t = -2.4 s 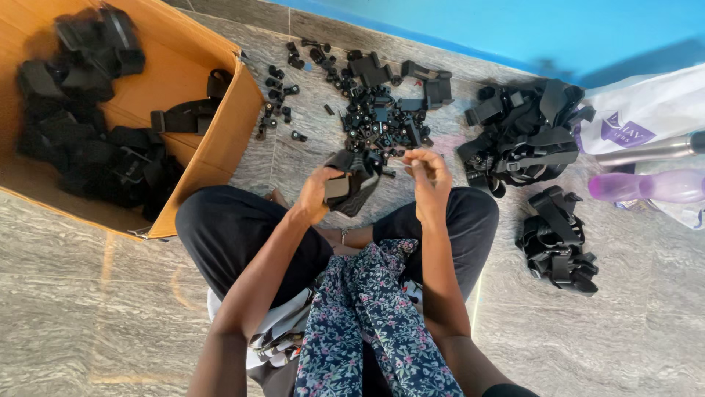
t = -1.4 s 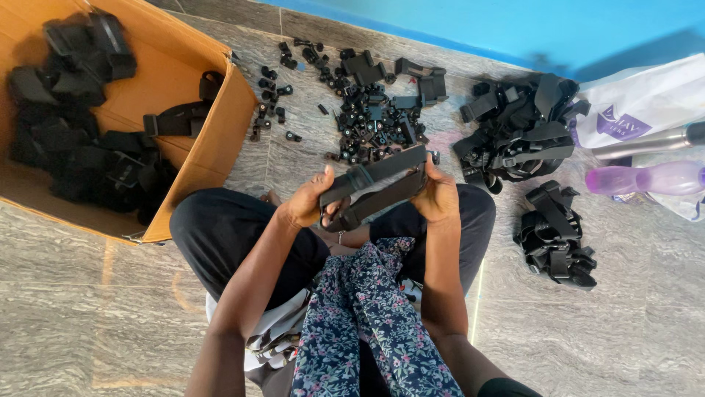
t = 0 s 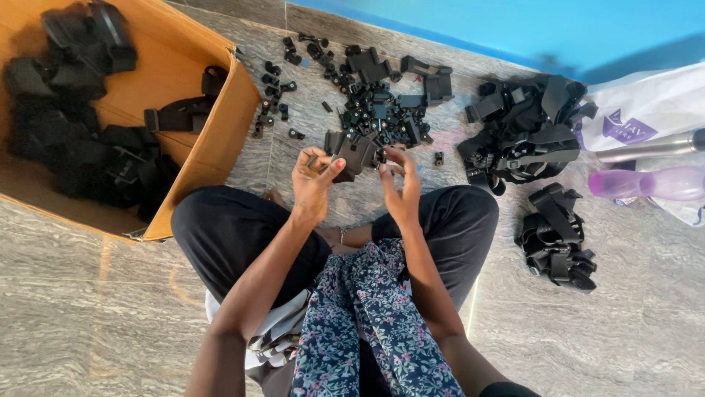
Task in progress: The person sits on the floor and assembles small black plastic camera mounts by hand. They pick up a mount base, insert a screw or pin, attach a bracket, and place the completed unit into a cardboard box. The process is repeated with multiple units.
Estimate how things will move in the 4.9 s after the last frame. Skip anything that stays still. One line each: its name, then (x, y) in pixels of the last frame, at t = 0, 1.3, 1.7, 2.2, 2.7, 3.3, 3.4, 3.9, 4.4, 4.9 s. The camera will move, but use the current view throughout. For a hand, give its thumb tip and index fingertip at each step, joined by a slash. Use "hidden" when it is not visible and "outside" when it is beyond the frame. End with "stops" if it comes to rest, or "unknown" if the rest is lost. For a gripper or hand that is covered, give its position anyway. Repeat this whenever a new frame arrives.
black elastic head strap with mount plate: (352, 154) (351, 198) (351, 200) (354, 199) (353, 204) stops
black plastic phone clamp: (413, 130) (415, 137) (413, 136) (397, 145) (385, 153) (393, 160) (379, 172) (339, 165) (316, 148) (335, 155)
small black mount adapter: hidden hidden hidden hidden hidden hidden hidden (426, 142) (424, 148) (403, 157)
left hand: (339, 161)/(323, 154) (342, 179)/(342, 171) (343, 180)/(344, 172) (349, 180)/(353, 169) (355, 192)/(342, 167) (360, 182)/(354, 168) (364, 184)/(354, 161) (348, 167)/(341, 166) (318, 144)/(311, 147) (340, 155)/(338, 145)
right hand: (382, 167)/(390, 149) (413, 148)/(427, 143) (422, 148)/(414, 152) (402, 157)/(406, 143) (390, 164)/(396, 153) (387, 170)/(378, 164) (375, 181)/(369, 179) (412, 160)/(410, 159) (424, 160)/(429, 147) (402, 162)/(407, 150)

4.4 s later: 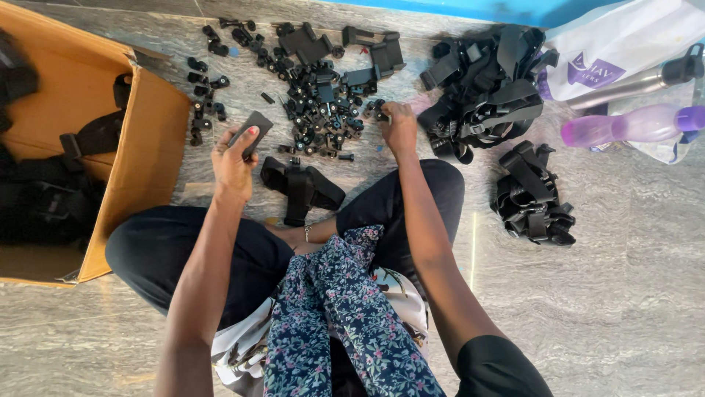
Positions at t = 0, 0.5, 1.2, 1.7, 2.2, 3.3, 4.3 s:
black plastic phone clamp: (251, 133) (274, 138) (289, 152) (288, 152) (288, 154) (290, 157) (291, 147)
small black mount adapter: (380, 111) (353, 128) (317, 146) (320, 145) (317, 145) (316, 152) (321, 169)
left hand: (252, 129)/(245, 133) (278, 139)/(275, 126) (300, 158)/(296, 141) (301, 159)/(297, 141) (303, 163)/(298, 143) (305, 166)/(298, 148) (305, 154)/(298, 136)
right hand: (382, 125)/(385, 110) (353, 134)/(357, 119) (321, 147)/(321, 134) (327, 138)/(325, 126) (324, 141)/(326, 137) (324, 153)/(328, 152) (329, 159)/(321, 158)

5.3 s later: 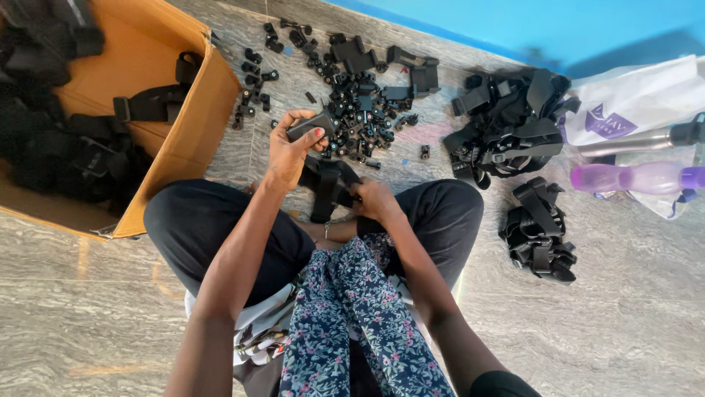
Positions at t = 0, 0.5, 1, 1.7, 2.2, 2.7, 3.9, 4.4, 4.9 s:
black plastic phone clamp: (311, 128) (312, 128) (310, 128) (311, 129) (328, 143) (334, 150) (338, 160) stops
small black mount adapter: (356, 196) (405, 144) hidden hidden hidden hidden hidden hidden hidden
small black mount adapter: hidden hidden hidden (374, 109) (368, 139) (363, 147) (365, 161) stops
left hand: (320, 130)/(311, 118) (320, 128)/(312, 116) (318, 127)/(310, 117) (319, 129)/(312, 118) (341, 146)/(333, 131) (347, 157)/(340, 140) (350, 168)/(345, 153) (349, 165)/(343, 151) (352, 171)/(346, 156)
right hand: (359, 206)/(355, 193) (405, 142)/(403, 139) (374, 115)/(379, 110) (367, 115)/(372, 106) (377, 147)/(374, 141) (366, 158)/(368, 147) (370, 164)/(373, 158) (373, 162)/(373, 158) (371, 166)/(375, 167)

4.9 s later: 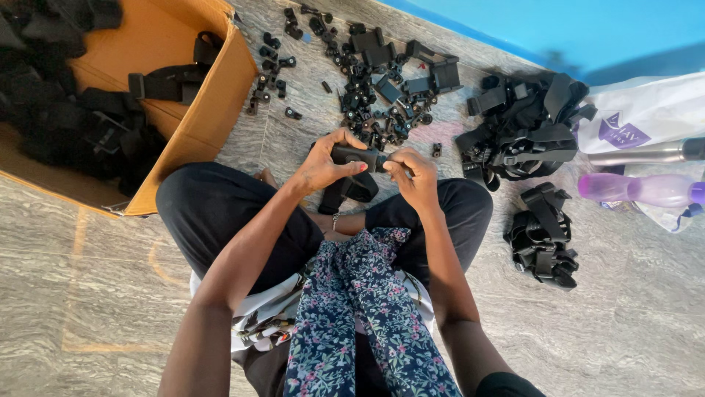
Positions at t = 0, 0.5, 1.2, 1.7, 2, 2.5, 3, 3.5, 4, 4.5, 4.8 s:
right hand: (385, 163)/(389, 164) (386, 166)/(389, 161) (391, 162)/(388, 156) (383, 166)/(392, 155) (404, 155)/(400, 149) (381, 171)/(386, 155) (385, 171)/(393, 156) (386, 173)/(394, 165) (390, 163)/(386, 173) (389, 168)/(396, 174) (393, 167)/(395, 176)

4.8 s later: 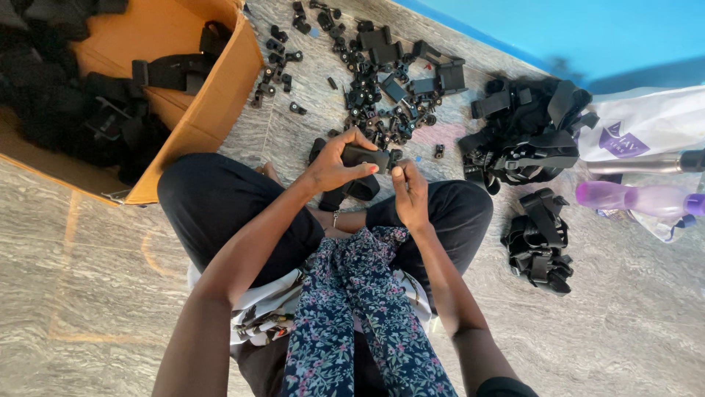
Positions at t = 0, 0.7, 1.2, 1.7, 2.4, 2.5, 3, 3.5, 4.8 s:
black plastic phone clamp: (365, 158) (366, 170) (367, 168) (368, 176) (359, 153) (360, 153) (364, 158) (365, 163) (360, 148)
small black mount adapter: (395, 159) (394, 168) (394, 168) (393, 174) (388, 154) (388, 153) (390, 159) (387, 159) (383, 160)
left hand: (375, 170)/(371, 153) (374, 182)/(371, 162) (376, 183)/(376, 165) (372, 193)/(374, 172) (358, 149)/(363, 141) (361, 155)/(365, 143) (374, 170)/(368, 148) (375, 173)/(368, 151) (368, 160)/(363, 138)
right hand: (395, 168)/(396, 176) (392, 173)/(393, 179) (399, 162)/(402, 167) (391, 157)/(405, 175) (368, 163)/(390, 149) (371, 165)/(392, 151) (383, 165)/(381, 177) (385, 161)/(388, 179) (377, 167)/(375, 171)

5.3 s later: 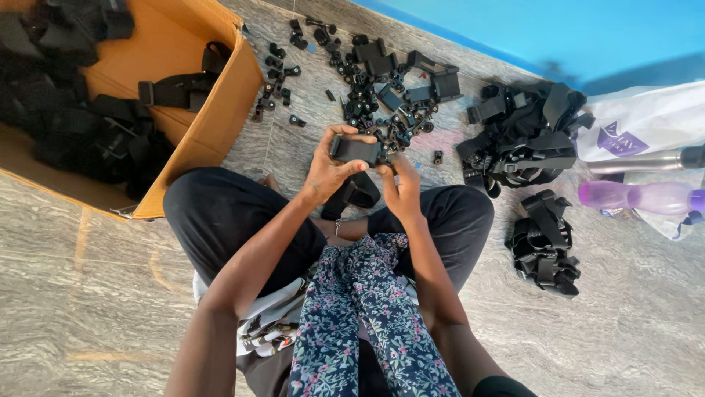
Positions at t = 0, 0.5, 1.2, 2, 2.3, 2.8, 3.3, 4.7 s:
black plastic phone clamp: (356, 150) (358, 154) (315, 119) (395, 150) (393, 149) (386, 153) (373, 154) (362, 159)
small black mount adapter: (383, 158) (384, 152) (336, 117) (378, 161) (379, 163) (371, 166) (360, 169) (351, 174)
left hand: (365, 166)/(354, 137) (365, 160)/(363, 145) (327, 126)/(309, 109) (341, 162)/(320, 177) (334, 169)/(318, 167) (329, 178)/(326, 176) (339, 182)/(339, 170) (345, 180)/(348, 180)
right hand: (381, 167)/(383, 169) (386, 164)/(394, 161) (383, 153)/(384, 149) (405, 147)/(409, 131) (395, 148)/(397, 140) (386, 162)/(382, 157) (371, 164)/(367, 157) (359, 166)/(355, 161)

